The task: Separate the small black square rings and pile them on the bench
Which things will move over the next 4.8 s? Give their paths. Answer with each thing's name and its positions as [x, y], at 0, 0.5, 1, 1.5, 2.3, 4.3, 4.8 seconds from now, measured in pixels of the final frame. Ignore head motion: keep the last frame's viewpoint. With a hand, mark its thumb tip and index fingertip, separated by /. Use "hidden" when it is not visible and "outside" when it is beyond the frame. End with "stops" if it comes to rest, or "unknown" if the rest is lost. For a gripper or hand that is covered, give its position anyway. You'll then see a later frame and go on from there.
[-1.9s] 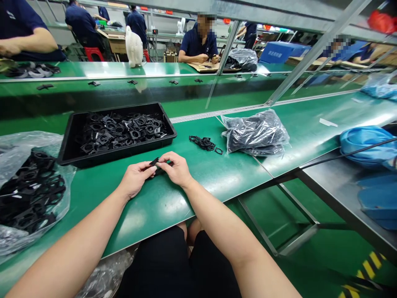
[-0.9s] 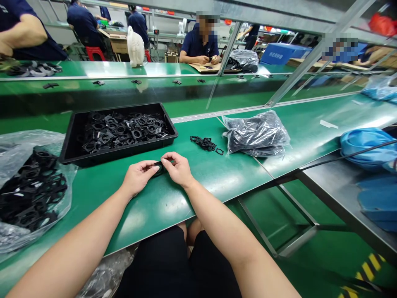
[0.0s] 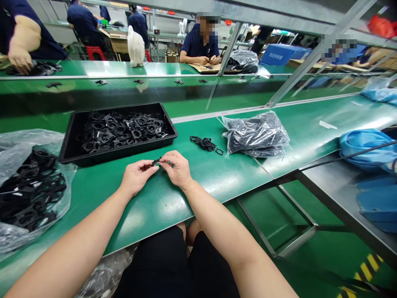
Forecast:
left hand: [158, 169]/[156, 163] [159, 170]/[156, 164] [159, 169]/[158, 166] [155, 167]/[156, 163] [156, 165]/[147, 159] [147, 160]/[144, 155] [148, 161]/[144, 155]

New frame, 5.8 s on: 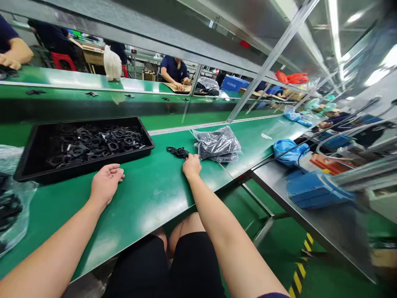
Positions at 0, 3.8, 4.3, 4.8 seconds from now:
small black square ring: hidden [192, 163] [190, 161] [158, 161]
black plastic frame with round hole: hidden hidden [113, 180] [136, 174]
right hand: [188, 158]/[187, 157] [186, 161]/[183, 162] [187, 161]/[184, 158] [158, 163]/[155, 159]

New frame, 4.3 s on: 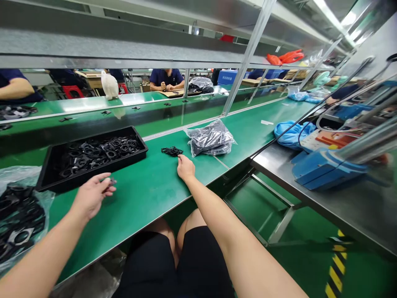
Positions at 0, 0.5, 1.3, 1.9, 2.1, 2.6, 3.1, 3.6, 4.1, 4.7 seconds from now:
small black square ring: [179, 157] [150, 162] [135, 171] [135, 173] [135, 175] [135, 174] stops
black plastic frame with round hole: [110, 181] [132, 175] stops
left hand: [114, 179]/[112, 175] [134, 176]/[133, 171] [135, 175]/[131, 170] [134, 177]/[131, 171] [135, 178]/[133, 172] [136, 178]/[134, 171] [132, 174]/[129, 170] stops
right hand: [179, 159]/[177, 156] [151, 163]/[148, 161] [134, 170]/[137, 169] [134, 174]/[135, 170] stops

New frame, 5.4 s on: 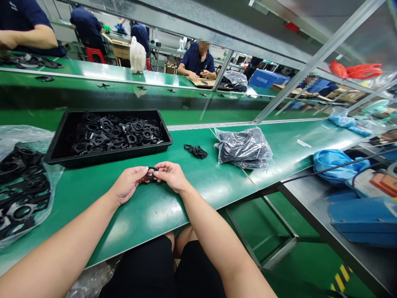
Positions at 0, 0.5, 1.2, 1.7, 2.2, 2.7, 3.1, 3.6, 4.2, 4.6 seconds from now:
left hand: [150, 169]/[153, 171] [152, 171]/[154, 172] [152, 170]/[157, 173] [152, 169]/[157, 169] [152, 169]/[157, 170] [152, 170]/[157, 168] [153, 171]/[157, 168] [152, 171]/[156, 169] [150, 169]/[154, 163] [150, 169]/[154, 168]
right hand: [153, 173]/[155, 168] [154, 176]/[153, 170] [155, 168]/[157, 168] [154, 171]/[150, 170] [154, 171]/[153, 170] [154, 171]/[154, 170] [154, 171]/[153, 172] [154, 172]/[155, 172] [152, 174]/[155, 171] [148, 177]/[148, 176]

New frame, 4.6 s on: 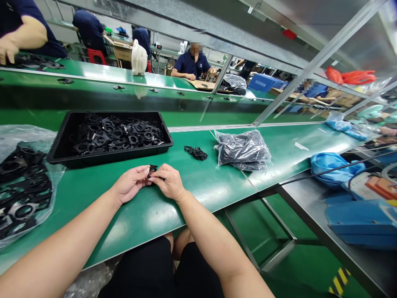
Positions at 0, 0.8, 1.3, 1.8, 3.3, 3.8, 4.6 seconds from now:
left hand: [151, 170]/[155, 169] [154, 173]/[158, 171] [154, 174]/[160, 170] [153, 172]/[156, 166] [157, 175]/[156, 168] [157, 176]/[158, 169] [155, 178]/[160, 174]
right hand: [149, 178]/[149, 177] [155, 174]/[153, 173] [156, 174]/[153, 175] [161, 169]/[162, 168] [159, 168]/[159, 170] [158, 170]/[156, 169] [157, 171]/[158, 170]

